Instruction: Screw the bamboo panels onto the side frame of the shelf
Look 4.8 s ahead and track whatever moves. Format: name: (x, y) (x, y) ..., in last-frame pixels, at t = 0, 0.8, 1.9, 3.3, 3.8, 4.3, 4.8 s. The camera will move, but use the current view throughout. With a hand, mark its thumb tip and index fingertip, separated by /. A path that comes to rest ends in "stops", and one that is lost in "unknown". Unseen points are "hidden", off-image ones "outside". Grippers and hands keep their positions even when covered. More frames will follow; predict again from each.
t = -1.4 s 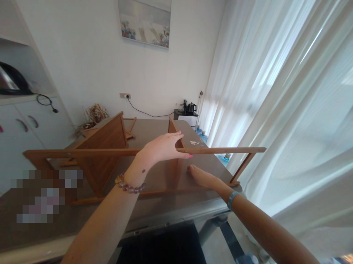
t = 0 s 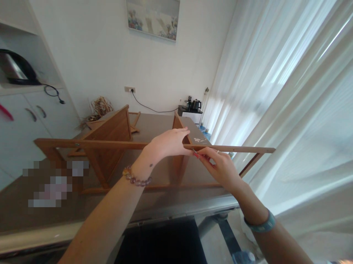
small metal hex key: (195, 153) (193, 152) (193, 151) (185, 155) (187, 149) (192, 147) (191, 152)
left hand: (197, 155)/(190, 131) (195, 157)/(191, 131) (192, 154)/(191, 133) (192, 154)/(192, 132) (189, 157)/(193, 131) stops
right hand: (198, 157)/(197, 158) (200, 158)/(200, 161) (193, 153)/(196, 156) (191, 156)/(193, 158) (195, 155)/(191, 154) (192, 151)/(190, 136) (192, 153)/(197, 163)

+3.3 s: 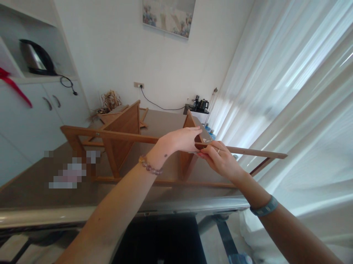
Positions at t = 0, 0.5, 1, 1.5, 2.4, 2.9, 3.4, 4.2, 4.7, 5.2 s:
small metal hex key: (195, 153) (197, 147) (203, 146) (201, 151) (202, 147) (198, 152) (197, 152) (205, 139) (204, 151) (201, 153)
left hand: (202, 152)/(202, 131) (198, 155)/(203, 130) (200, 156)/(204, 134) (199, 156)/(201, 135) (196, 158)/(203, 133) (196, 160)/(203, 133) (195, 160)/(202, 132) (204, 158)/(203, 140) (203, 156)/(202, 136) (200, 154)/(201, 135)
right hand: (201, 154)/(202, 156) (205, 153)/(201, 153) (203, 149)/(203, 135) (203, 152)/(206, 162) (200, 149)/(196, 159) (198, 157)/(198, 157) (208, 161)/(197, 161) (203, 143)/(202, 134) (206, 154)/(213, 158) (202, 151)/(197, 159)

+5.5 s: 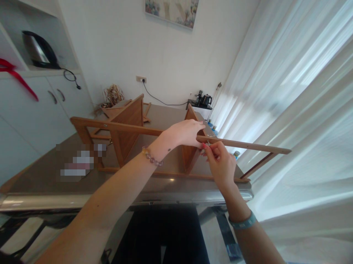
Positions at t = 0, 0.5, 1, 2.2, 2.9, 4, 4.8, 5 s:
small metal hex key: (208, 144) (208, 142) (207, 143) (211, 139) (212, 143) (202, 150) (209, 145) (209, 145)
right hand: (205, 146)/(210, 152) (206, 144)/(208, 147) (205, 152)/(204, 147) (206, 141)/(206, 128) (207, 143)/(213, 139) (211, 141)/(199, 152) (212, 141)/(205, 151) (211, 143)/(209, 151)

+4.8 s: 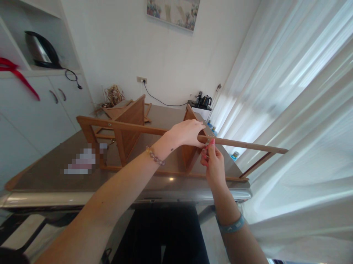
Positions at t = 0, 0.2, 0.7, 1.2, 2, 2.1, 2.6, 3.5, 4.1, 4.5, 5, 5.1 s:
small metal hex key: (209, 144) (209, 144) (209, 145) (211, 146) (217, 138) (220, 138) (218, 140) (220, 141) hidden hidden hidden hidden
left hand: (206, 146)/(205, 131) (206, 147)/(205, 131) (208, 147)/(204, 131) (207, 147)/(205, 132) (208, 147)/(204, 133) (208, 147)/(204, 133) (207, 148)/(204, 131) (208, 147)/(204, 131) (203, 146)/(206, 127) (197, 144)/(206, 126) (190, 141)/(205, 125) (189, 140)/(205, 125)
right hand: (212, 141)/(205, 150) (211, 142)/(209, 150) (212, 141)/(205, 161) (212, 142)/(210, 152) (212, 140)/(222, 131) (212, 140)/(223, 131) (213, 139)/(224, 129) (217, 139)/(220, 131) (205, 141)/(200, 135) (207, 146)/(198, 138) (202, 150)/(196, 145) (201, 150)/(195, 145)

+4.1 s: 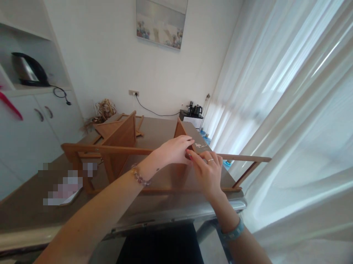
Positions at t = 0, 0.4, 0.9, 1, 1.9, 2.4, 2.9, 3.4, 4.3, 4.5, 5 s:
small metal hex key: hidden hidden hidden hidden hidden (200, 161) (200, 162) (204, 162) (189, 160) (189, 159) (195, 159)
left hand: (193, 162)/(195, 142) (187, 160)/(194, 141) (180, 158)/(194, 140) (179, 157)/(194, 140) (189, 160)/(193, 140) (189, 160)/(193, 140) (190, 159)/(192, 141) (189, 160)/(192, 141) (186, 157)/(193, 141) (184, 153)/(193, 141) (184, 154)/(193, 141)
right hand: (194, 158)/(188, 151) (196, 162)/(187, 155) (192, 166)/(186, 161) (191, 166)/(185, 161) (197, 169)/(201, 164) (203, 166)/(201, 167) (204, 162)/(205, 163) (204, 160)/(199, 166) (190, 162)/(192, 153) (190, 159)/(190, 155) (191, 160)/(197, 154)

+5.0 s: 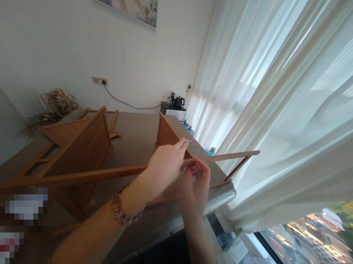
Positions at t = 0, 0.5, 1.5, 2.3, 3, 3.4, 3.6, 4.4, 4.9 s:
small metal hex key: (194, 166) (196, 168) (200, 167) (202, 164) (189, 167) (195, 167) stops
right hand: (190, 170)/(195, 161) (194, 173)/(198, 172) (205, 167)/(204, 169) (204, 161)/(204, 164) (192, 171)/(189, 171) (192, 169)/(198, 168) (190, 169)/(199, 169) (199, 168)/(190, 177) (199, 170)/(193, 173)

